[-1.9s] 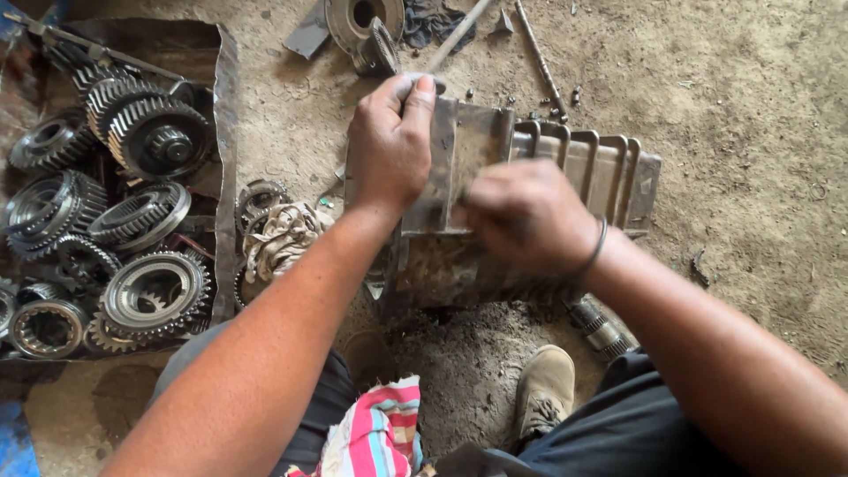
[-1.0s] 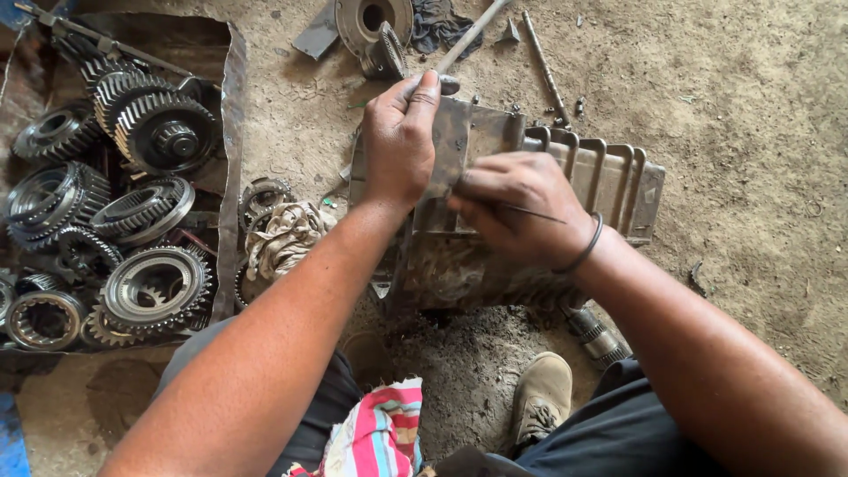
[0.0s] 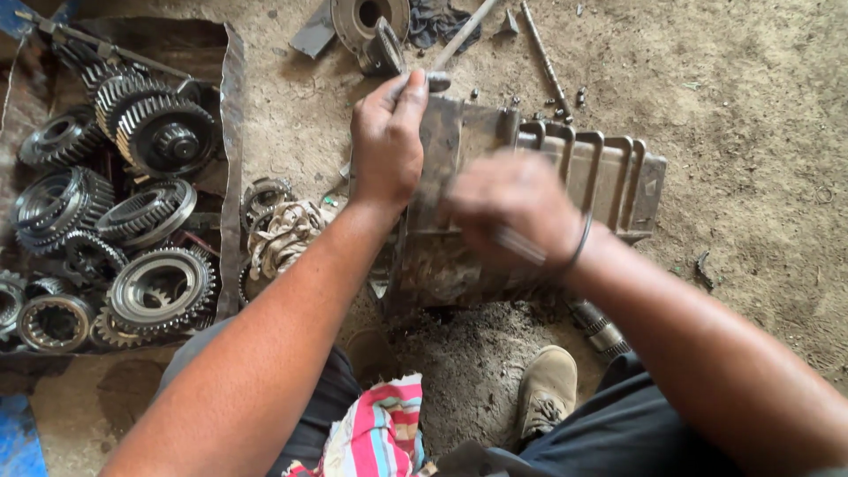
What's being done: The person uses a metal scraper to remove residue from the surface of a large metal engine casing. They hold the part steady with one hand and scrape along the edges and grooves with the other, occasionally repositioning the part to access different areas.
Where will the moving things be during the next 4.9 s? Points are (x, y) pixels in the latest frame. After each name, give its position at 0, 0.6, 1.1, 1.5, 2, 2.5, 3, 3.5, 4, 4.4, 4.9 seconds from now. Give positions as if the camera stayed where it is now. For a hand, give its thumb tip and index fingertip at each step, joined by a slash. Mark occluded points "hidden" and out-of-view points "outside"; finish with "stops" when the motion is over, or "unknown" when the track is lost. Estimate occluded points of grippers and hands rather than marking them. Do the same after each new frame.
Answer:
thin metal scraper blade: (504, 236) (486, 208) (502, 149) (504, 157) (494, 243) (493, 253) (499, 248) (474, 263) (483, 256) (489, 258) (466, 258)
left hand: (414, 71)/(431, 109) (374, 70)/(427, 91) (378, 68)/(420, 95) (376, 67)/(440, 92) (384, 57)/(439, 96) (391, 59)/(436, 89) (443, 86)/(450, 85) (438, 78)/(448, 91) (435, 73)/(441, 95) (435, 72)/(441, 100) (437, 72)/(445, 95)
right hand: (465, 201)/(471, 222) (446, 198)/(471, 202) (458, 135)/(476, 146) (458, 156)/(471, 172) (459, 209)/(464, 233) (454, 225)/(479, 233) (444, 238)/(468, 243) (443, 230)/(474, 250) (441, 230)/(466, 252) (433, 227)/(449, 243) (442, 224)/(467, 246)

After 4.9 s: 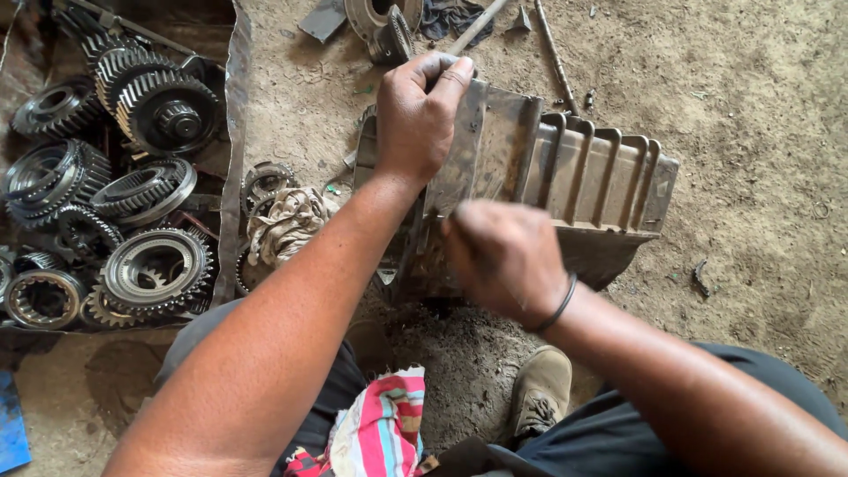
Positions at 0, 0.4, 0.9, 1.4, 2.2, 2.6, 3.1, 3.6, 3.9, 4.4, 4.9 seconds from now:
large ribbed metal engine casing: (510, 189) (501, 201) (508, 201) (511, 188) (512, 202) (516, 190) (520, 203) (515, 206) (507, 215) (518, 203) (513, 208)
thin metal scraper blade: (484, 252) (521, 204) (497, 224) (488, 267) (510, 215) (497, 262) (518, 195) (515, 172) (515, 159) (486, 217) (510, 172)
left hand: (465, 58)/(470, 83) (465, 64)/(468, 92) (465, 61)/(468, 92) (465, 62)/(470, 87) (464, 66)/(470, 88) (427, 36)/(429, 106) (417, 33)/(429, 108) (416, 39)/(442, 109) (411, 35)/(467, 88) (415, 37)/(437, 107) (410, 35)/(460, 91)
right hand: (462, 216)/(485, 240) (471, 186)/(489, 205) (481, 205)/(481, 222) (457, 221)/(475, 228) (477, 186)/(485, 208) (476, 205)/(490, 230) (491, 174)/(495, 193) (481, 168)/(496, 185) (480, 149)/(496, 170) (474, 182)/(486, 204) (479, 157)/(476, 170)

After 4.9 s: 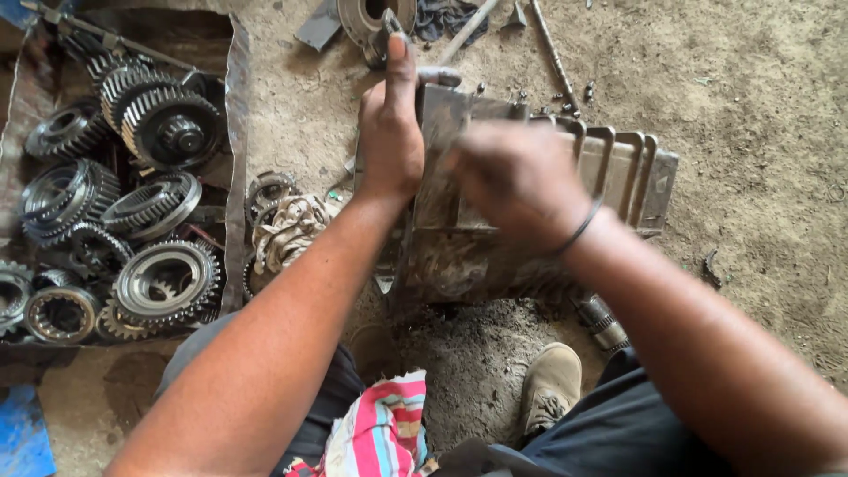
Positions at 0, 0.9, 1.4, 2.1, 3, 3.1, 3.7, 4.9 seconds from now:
large ribbed metal engine casing: (501, 205) (496, 211) (496, 211) (510, 214) (521, 223) (521, 224) (521, 227) (509, 218)
thin metal scraper blade: (493, 170) (494, 134) (552, 182) (574, 147) (569, 129) (573, 129) (558, 150) (526, 146)
left hand: (385, 40)/(442, 92) (391, 46)/(448, 88) (423, 56)/(430, 121) (469, 95)/(465, 90) (470, 89)/(465, 96) (470, 91)/(466, 97) (470, 85)/(467, 91) (462, 63)/(456, 110)
right hand: (461, 156)/(459, 169) (471, 106)/(477, 139) (498, 155)/(512, 178) (526, 160)/(515, 165) (520, 151)/(511, 148) (524, 149)/(523, 149) (503, 164)/(506, 168) (494, 144)/(504, 168)

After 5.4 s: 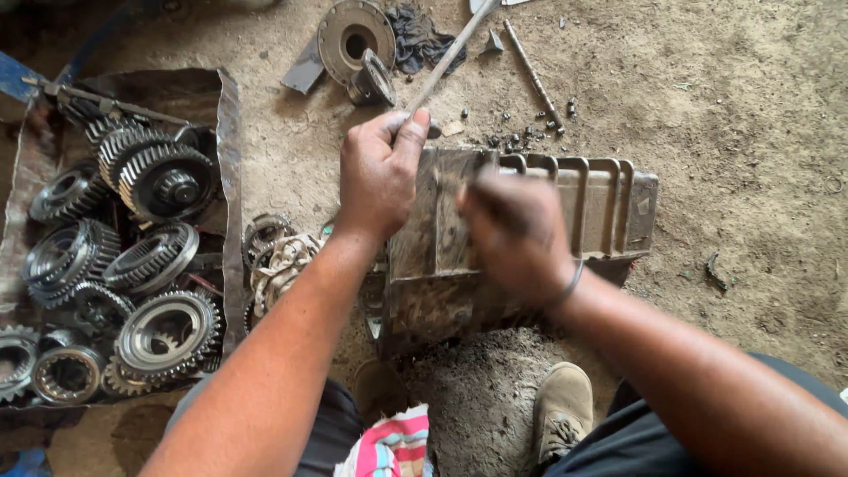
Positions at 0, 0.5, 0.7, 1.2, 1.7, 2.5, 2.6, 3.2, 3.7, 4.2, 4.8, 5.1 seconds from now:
thin metal scraper blade: (493, 205) (504, 198) (518, 154) (503, 197) (510, 168) (507, 186) (511, 169) (506, 180) (481, 188) (511, 160) (519, 178) (517, 177)
left hand: (423, 109)/(427, 146) (420, 101)/(429, 135) (418, 106)/(428, 139) (417, 104)/(431, 128) (417, 99)/(431, 131) (418, 95)/(434, 127) (416, 94)/(432, 127) (419, 99)/(433, 129) (416, 98)/(432, 126) (415, 96)/(430, 133) (412, 90)/(414, 149) (415, 91)/(418, 147)
right hand: (462, 184)/(475, 215) (456, 178)/(463, 192) (473, 162)/(470, 172) (456, 183)/(472, 208) (471, 150)/(491, 171) (470, 181)/(488, 203) (475, 154)/(489, 172) (464, 181)/(473, 198) (457, 161)/(476, 190) (482, 145)/(497, 174) (477, 182)/(493, 207) (478, 169)/(475, 197)

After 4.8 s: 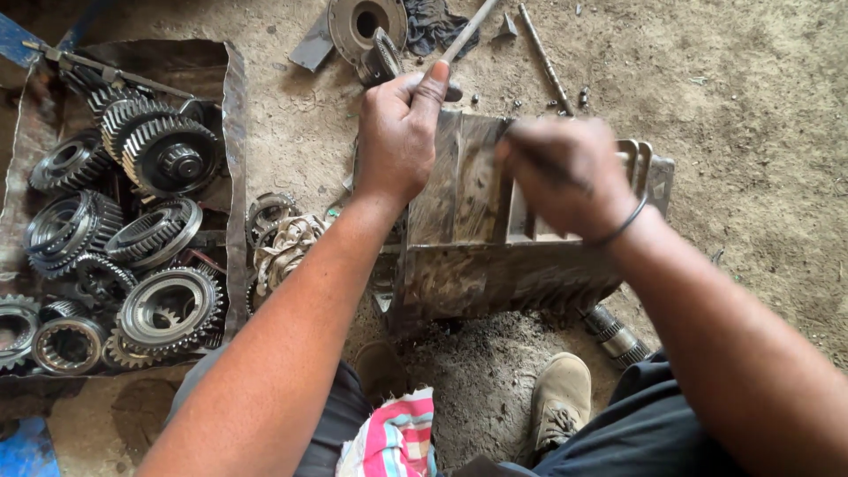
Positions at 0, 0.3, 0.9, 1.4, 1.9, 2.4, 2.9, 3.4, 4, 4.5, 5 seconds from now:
large ribbed metal engine casing: (507, 220) (509, 220) (508, 216) (506, 217) (502, 217) (505, 217) (502, 218) (502, 218) (502, 216) (502, 209) (499, 202)
thin metal scraper blade: (543, 159) (542, 157) (560, 142) (523, 212) (535, 182) (538, 198) (538, 203) (554, 167) (521, 211) (551, 180) (507, 275)
left hand: (441, 61)/(436, 125) (444, 62)/(441, 122) (439, 62)/(438, 121) (437, 60)/(446, 111) (433, 60)/(443, 110) (437, 61)/(448, 103) (435, 62)/(444, 111) (438, 62)/(430, 125) (440, 63)/(449, 108) (439, 60)/(439, 112) (439, 57)/(436, 115)
right hand: (500, 161)/(514, 188) (503, 147)/(497, 177) (506, 135)/(525, 163) (496, 191)/(504, 209) (499, 186)/(502, 196) (505, 184)/(508, 200) (503, 179)/(520, 197) (508, 165)/(521, 164) (501, 190)/(504, 216) (503, 170)/(523, 184) (486, 241)/(488, 237)

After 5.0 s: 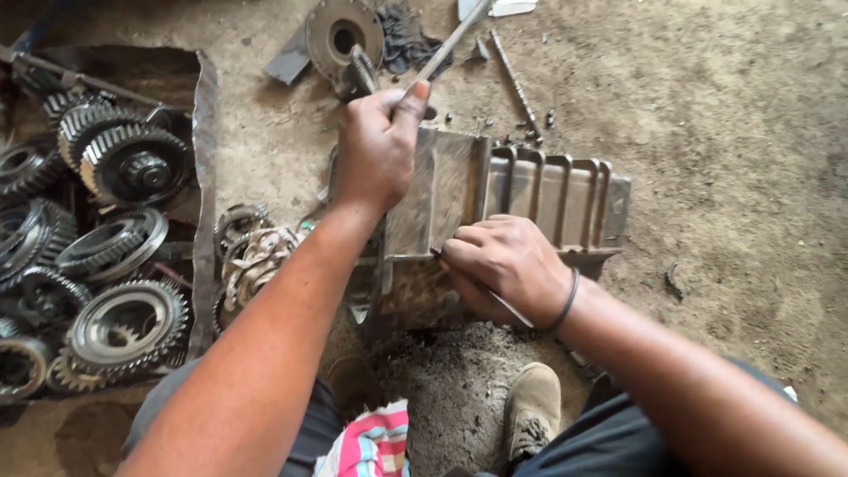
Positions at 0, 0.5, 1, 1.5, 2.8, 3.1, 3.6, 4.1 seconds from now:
large ribbed metal engine casing: (477, 219) (484, 234) (495, 245) (513, 237) (434, 172) (415, 164) (386, 148) (401, 163)
thin metal scraper blade: (485, 289) (493, 271) (505, 257) (583, 188) (623, 181) (609, 188) (581, 191) (569, 193)
left hand: (423, 78)/(418, 133) (416, 84)/(414, 106) (427, 247)/(370, 256) (470, 237)/(427, 255) (364, 129)/(367, 151) (321, 101)/(325, 122) (345, 130)/(313, 105) (404, 177)/(377, 150)
right hand: (466, 256)/(467, 252) (472, 244)/(478, 248) (490, 240)/(494, 237) (544, 178)/(557, 189) (582, 166)/(597, 175) (571, 171)/(588, 180) (543, 182)/(565, 190) (527, 198)/(516, 204)

